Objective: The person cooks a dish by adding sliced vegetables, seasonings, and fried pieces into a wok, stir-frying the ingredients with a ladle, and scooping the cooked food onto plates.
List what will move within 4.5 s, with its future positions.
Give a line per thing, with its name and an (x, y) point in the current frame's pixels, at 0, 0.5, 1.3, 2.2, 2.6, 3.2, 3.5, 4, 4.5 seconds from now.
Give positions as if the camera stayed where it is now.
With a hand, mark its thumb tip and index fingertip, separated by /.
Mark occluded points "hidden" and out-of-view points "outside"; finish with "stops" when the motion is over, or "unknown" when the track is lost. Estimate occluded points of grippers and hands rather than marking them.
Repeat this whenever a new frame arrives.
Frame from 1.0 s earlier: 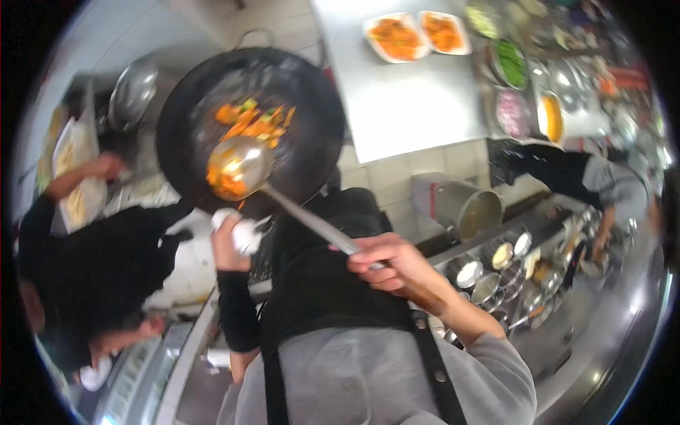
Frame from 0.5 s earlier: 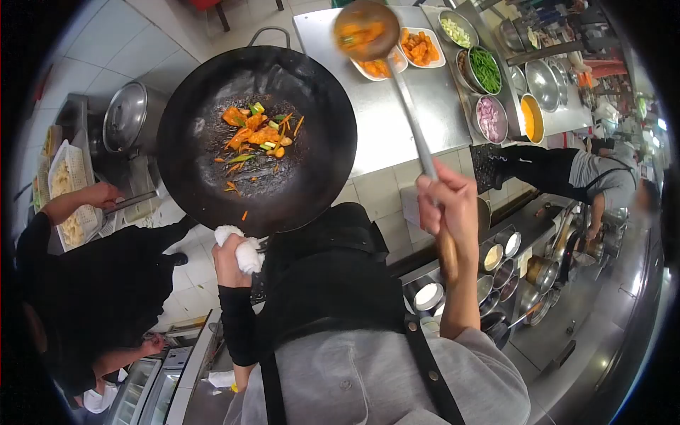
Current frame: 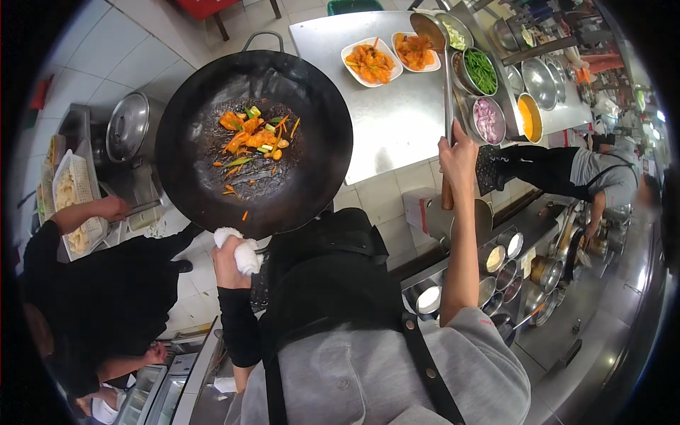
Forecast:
black wok: (254, 143) (254, 141) (246, 154) (245, 179) (257, 158) (261, 153) (265, 152) (262, 157) (266, 166)
metal ladle with wooden grip: (448, 104) (468, 113) (312, 178) (303, 226) (393, 144) (417, 118) (420, 118) (365, 197) (354, 257)
white cloth: (240, 252) (240, 248) (252, 248) (249, 263) (246, 259) (247, 256) (244, 256) (255, 259) (259, 256)
left hand: (238, 239)/(239, 236) (238, 234)/(239, 233) (250, 240)/(254, 244) (250, 258)/(251, 262) (244, 246)/(248, 246) (246, 245)/(247, 243) (245, 245)/(247, 243) (253, 247)/(255, 251) (257, 247)/(259, 253)
right hand: (446, 139)/(455, 119) (471, 147)/(463, 137) (347, 221)/(339, 194) (349, 248)/(337, 246) (413, 194)/(406, 175) (423, 164)/(430, 141) (424, 166)/(433, 141) (394, 253)/(391, 223) (400, 303)/(387, 285)

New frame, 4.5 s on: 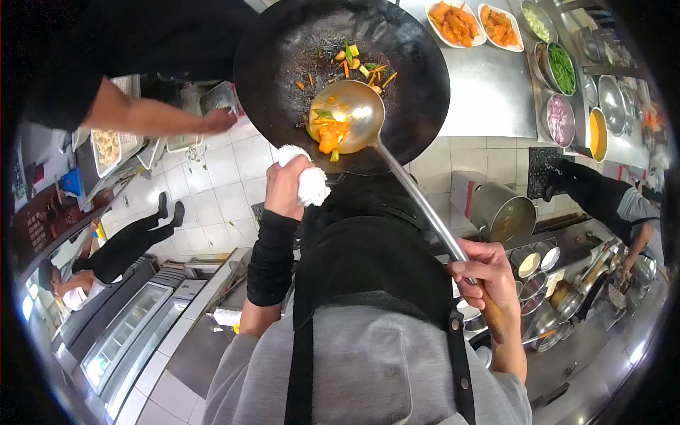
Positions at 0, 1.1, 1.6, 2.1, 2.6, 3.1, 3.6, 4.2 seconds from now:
black wok: (341, 83) (353, 78) (325, 76) (281, 87) (285, 97) (310, 59) (314, 58) (290, 66)
metal ladle with wooden grip: (420, 202) (553, 103) (420, 105) (368, 130) (315, 144) (535, 80) (547, 103) (485, 100)
white cloth: (307, 178) (309, 185) (309, 181) (299, 181) (268, 175) (268, 164) (269, 168) (279, 162)
left hand: (307, 168)/(309, 175) (312, 170)/(314, 174) (307, 167)/(310, 172) (289, 169)/(291, 172) (276, 171)/(271, 167) (266, 144)/(267, 145) (269, 151)/(271, 149) (275, 150)/(277, 151)
right hand: (456, 267)/(446, 244) (550, 144)/(547, 138) (440, 158)/(440, 127) (379, 172)/(377, 152) (372, 186)/(348, 175) (530, 128)/(541, 107) (540, 153)/(552, 131) (491, 172)/(493, 139)

